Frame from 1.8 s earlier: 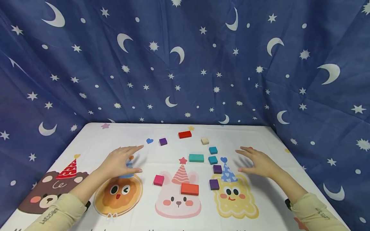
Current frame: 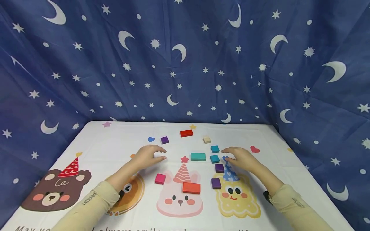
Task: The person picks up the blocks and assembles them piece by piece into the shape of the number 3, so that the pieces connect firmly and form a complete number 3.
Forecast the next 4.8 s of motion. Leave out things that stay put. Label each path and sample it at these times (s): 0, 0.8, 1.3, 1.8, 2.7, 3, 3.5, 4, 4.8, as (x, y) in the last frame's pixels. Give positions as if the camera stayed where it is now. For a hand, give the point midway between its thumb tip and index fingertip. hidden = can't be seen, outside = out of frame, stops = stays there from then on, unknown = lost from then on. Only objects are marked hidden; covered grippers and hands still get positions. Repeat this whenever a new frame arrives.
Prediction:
left hand: (166, 155) (181, 155) (190, 152) (194, 155) (193, 157) (193, 157) (193, 157) (192, 157) (188, 156)
right hand: (223, 156) (218, 157) (218, 158) (216, 158) (215, 158) (214, 158) (216, 158) (216, 159) (211, 158)

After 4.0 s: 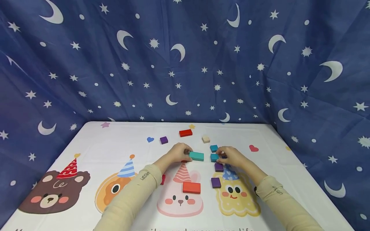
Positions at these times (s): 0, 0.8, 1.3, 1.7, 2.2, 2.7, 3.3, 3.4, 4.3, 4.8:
long turquoise block: (197, 156) (191, 155) (186, 155) (179, 154) (175, 155) stops
small teal-blue square block: (214, 157) (209, 157) (203, 155) (197, 156) (191, 157) (189, 156) stops
left hand: (192, 156) (187, 155) (181, 155) (174, 155) (171, 155) stops
right hand: (216, 158) (211, 157) (204, 156) (199, 158) (192, 158) (190, 157) stops

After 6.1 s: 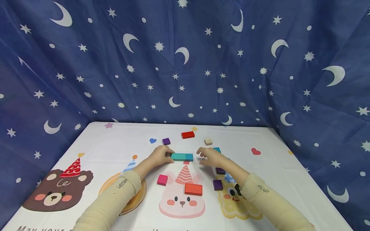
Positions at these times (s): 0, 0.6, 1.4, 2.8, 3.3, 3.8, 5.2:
small purple square block: (220, 171) (220, 171) (220, 171) (221, 169) (220, 169) (220, 169) (203, 166)
right hand: (198, 159) (211, 166) (221, 171) (219, 171) (220, 169) (221, 169) (203, 168)

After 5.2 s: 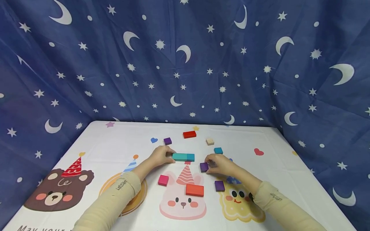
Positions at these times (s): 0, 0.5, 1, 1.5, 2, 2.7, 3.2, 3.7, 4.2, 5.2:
small purple square block: (204, 167) (199, 167) (198, 165) stops
right hand: (205, 168) (199, 167) (198, 166) (197, 166) (196, 166) (196, 167) (200, 162) (209, 154) (215, 152) (218, 152)

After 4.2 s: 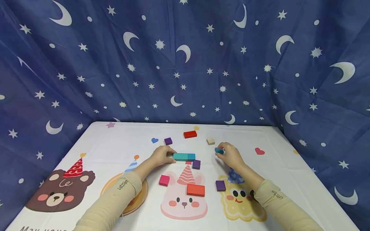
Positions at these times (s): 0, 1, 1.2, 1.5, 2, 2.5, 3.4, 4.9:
small teal-blue square block: (219, 151) (218, 150) (218, 150) (218, 150) (218, 150) (214, 149) (202, 149) (196, 150)
right hand: (216, 152) (219, 151) (219, 152) (219, 152) (220, 152) (216, 152) (203, 150) (197, 151)

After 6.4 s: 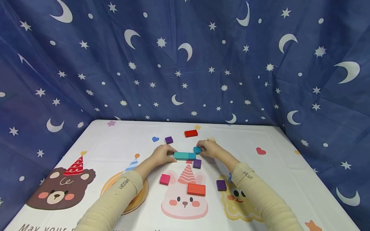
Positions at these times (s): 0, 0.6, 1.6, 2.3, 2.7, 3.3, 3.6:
right hand: (198, 151) (198, 151) (205, 148) (213, 166) (217, 171) (221, 185) (223, 186)

